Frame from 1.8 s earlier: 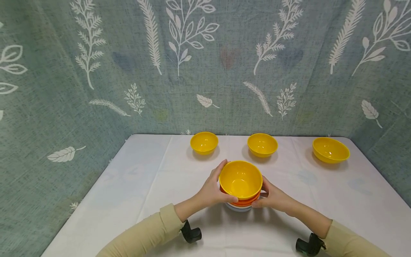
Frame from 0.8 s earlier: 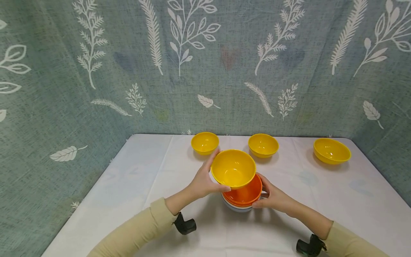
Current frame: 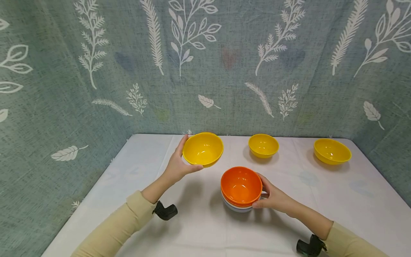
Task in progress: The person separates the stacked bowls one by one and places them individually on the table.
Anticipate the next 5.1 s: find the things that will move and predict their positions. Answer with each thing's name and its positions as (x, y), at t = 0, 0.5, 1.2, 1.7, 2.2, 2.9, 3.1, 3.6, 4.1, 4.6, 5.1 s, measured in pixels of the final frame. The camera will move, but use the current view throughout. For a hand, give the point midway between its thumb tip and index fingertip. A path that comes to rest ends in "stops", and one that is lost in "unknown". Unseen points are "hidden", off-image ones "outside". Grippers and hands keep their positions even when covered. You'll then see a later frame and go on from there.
yellow bowl: (203, 149) (192, 143) (174, 136) (161, 132) (157, 137) (157, 145) stops
left hand: (188, 149) (177, 143) (159, 135) (148, 132) (145, 136) (145, 144) (145, 145) (144, 146) (149, 132) (173, 134) (208, 169)

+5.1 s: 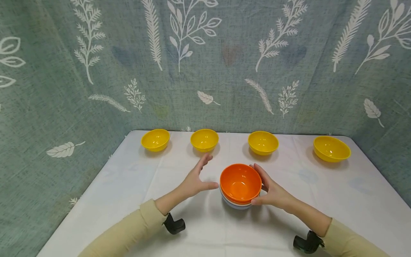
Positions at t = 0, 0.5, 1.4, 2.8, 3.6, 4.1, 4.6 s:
orange bowl: (241, 183) (241, 183) (241, 183) (271, 164) (339, 175) (342, 181) (342, 181)
left hand: (207, 166) (222, 183) stops
right hand: (243, 180) (242, 179) (241, 180) (272, 164) (339, 172) (343, 177) unknown

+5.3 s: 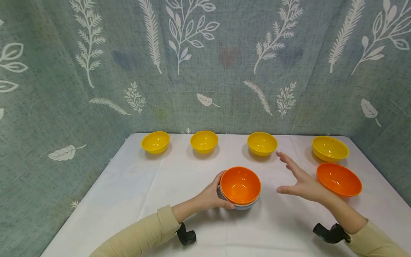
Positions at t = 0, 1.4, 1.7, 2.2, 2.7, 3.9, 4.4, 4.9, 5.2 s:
orange bowl: (240, 186) (241, 185) (240, 185) (240, 184) (257, 168) (270, 177) (267, 176) (270, 175) (270, 175)
white bowl: (241, 206) (241, 206) (241, 206) (241, 206) (241, 206) (241, 206) (237, 189) stops
right hand: (268, 168) (239, 183) (239, 183) (239, 182) (256, 167) (268, 176) (260, 177) (243, 191) unknown

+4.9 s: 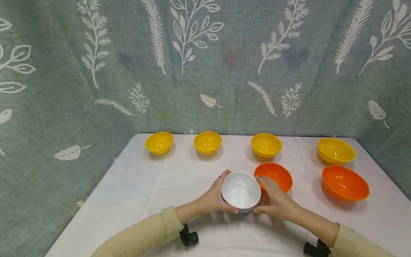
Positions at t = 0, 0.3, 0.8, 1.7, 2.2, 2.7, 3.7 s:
white bowl: (241, 191) (241, 190) (224, 172) (204, 172) stops
blue bowl: (243, 211) (243, 211) (243, 211) (243, 211) (243, 211) (242, 193) (237, 192)
left hand: (226, 188) (226, 187) (209, 171) (191, 171) (213, 187) (226, 191) (225, 191)

